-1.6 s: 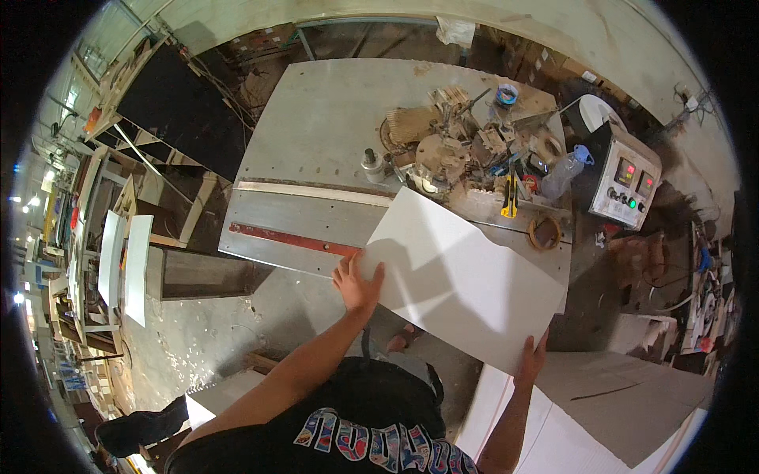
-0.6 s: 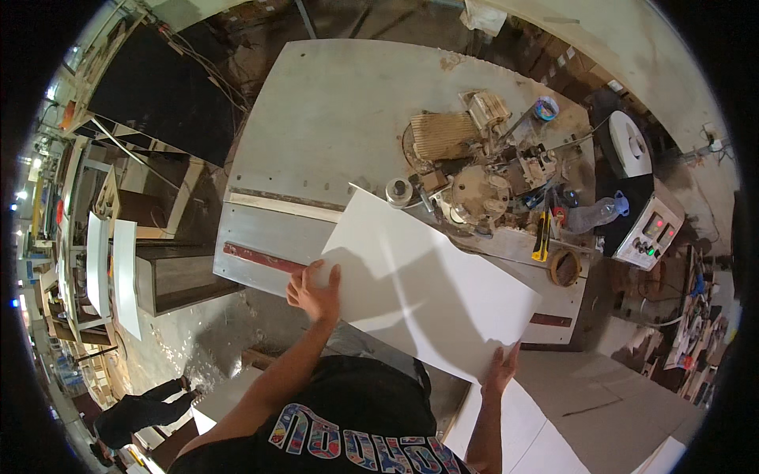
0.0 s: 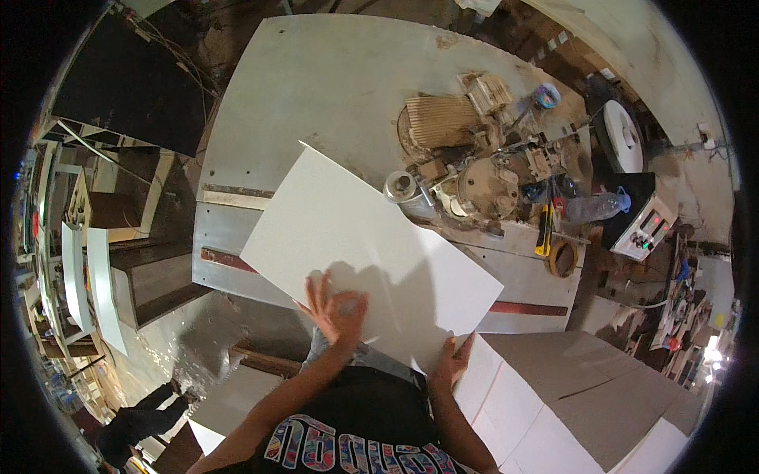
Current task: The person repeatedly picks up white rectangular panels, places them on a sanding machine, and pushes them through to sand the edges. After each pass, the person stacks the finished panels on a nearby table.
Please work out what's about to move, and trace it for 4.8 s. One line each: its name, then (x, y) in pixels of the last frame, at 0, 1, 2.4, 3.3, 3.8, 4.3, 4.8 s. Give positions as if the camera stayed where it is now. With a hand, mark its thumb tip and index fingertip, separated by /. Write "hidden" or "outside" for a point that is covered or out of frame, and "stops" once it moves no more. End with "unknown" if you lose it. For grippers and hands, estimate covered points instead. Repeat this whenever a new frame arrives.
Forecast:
white notched rectangular panel: (365, 263) (314, 228) (263, 214) (402, 246) (408, 266) (394, 293) (380, 307)
left hand: (359, 295)/(350, 294) (299, 260)/(288, 251) (190, 226)/(183, 235) (250, 217)/(253, 197) (221, 220)/(216, 195) (219, 229)/(215, 208) (222, 242)/(218, 224)
right hand: (452, 338)/(471, 332) (375, 327)/(403, 293) (341, 245)/(377, 212) (543, 281)/(538, 265) (597, 343)/(602, 334) (315, 287)/(336, 204) (283, 292)/(313, 197)

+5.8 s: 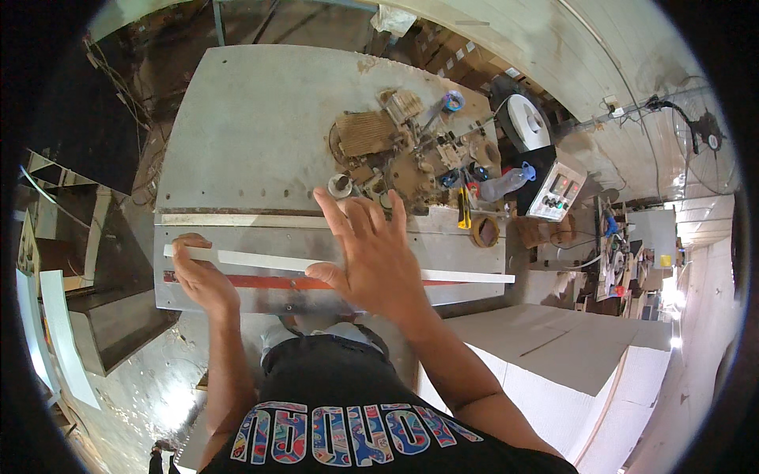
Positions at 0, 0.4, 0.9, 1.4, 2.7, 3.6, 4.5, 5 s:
white notched rectangular panel: (339, 270) (339, 276) (344, 271) (343, 274) (346, 270) (425, 290) (415, 287) (452, 290)
left hand: (178, 249)/(202, 247) (196, 256)/(203, 250) (196, 247)/(207, 244) (190, 246)/(195, 234) (177, 256)/(159, 263) (467, 275)/(415, 189) (420, 268)/(381, 171) (458, 274)/(414, 172)
right hand: (306, 272)/(325, 189) (291, 280)/(316, 194) (286, 262)/(306, 186) (310, 279)/(329, 202) (489, 254)/(483, 223) (461, 262)/(472, 234) (461, 259)/(473, 232) (483, 252)/(487, 226)

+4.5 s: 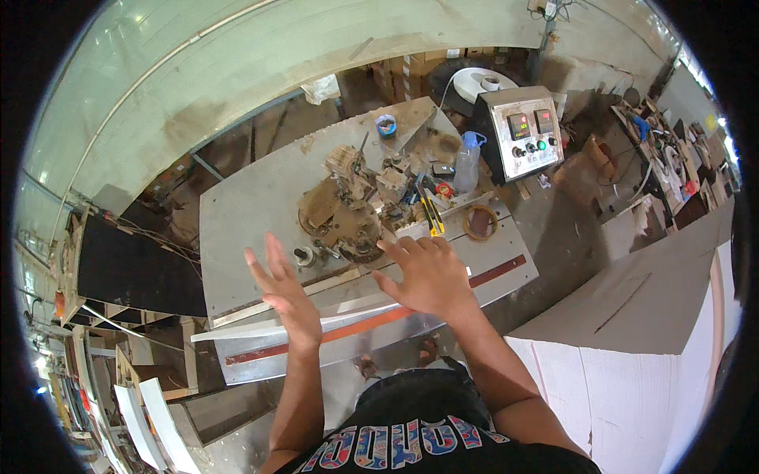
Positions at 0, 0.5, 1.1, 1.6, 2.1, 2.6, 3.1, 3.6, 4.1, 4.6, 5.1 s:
white notched rectangular panel: (342, 314) (360, 307) (350, 312) (337, 311) (298, 324) (291, 301) (298, 342) (340, 447) outside outside outside
left hand: (265, 300)/(248, 247) (294, 295)/(265, 236) (340, 291)/(325, 269) (269, 311)/(267, 300) (208, 338)/(207, 332) (282, 327)/(268, 320) (302, 390)/(286, 388) (372, 473)/(384, 470) outside outside outside
right hand: (382, 274)/(388, 242) (406, 255)/(410, 227) (492, 159)/(513, 138) (491, 173)/(497, 161) (399, 256)/(397, 255) (289, 256)/(294, 252) (275, 307)/(274, 300) (286, 415)/(283, 407) outside outside outside

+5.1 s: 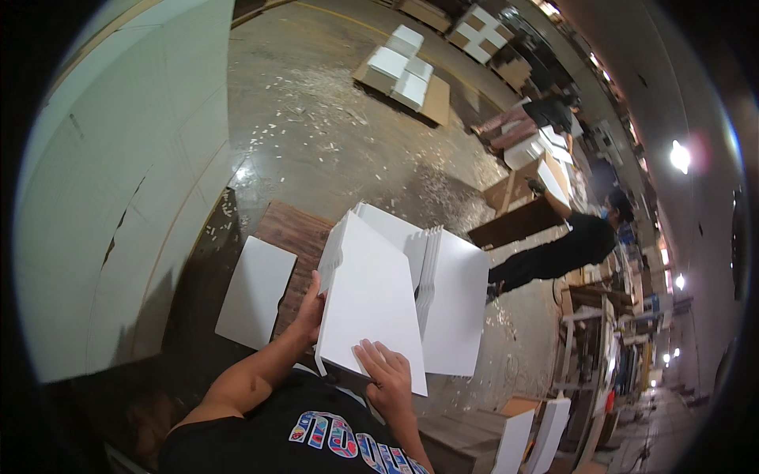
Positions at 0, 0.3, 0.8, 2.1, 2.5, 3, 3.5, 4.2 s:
white notched rectangular panel: (372, 306) (390, 299) (383, 296) (368, 286) stops
left hand: (315, 271)/(353, 281) (323, 308)/(347, 313) (334, 322)/(340, 322) (321, 353)/(317, 337) (321, 350)/(318, 334) stops
right hand: (378, 379)/(357, 348) (383, 371)/(370, 350) (372, 368)/(360, 344) (367, 371)/(372, 366) (383, 368)/(389, 364) (396, 364)/(399, 338) stops

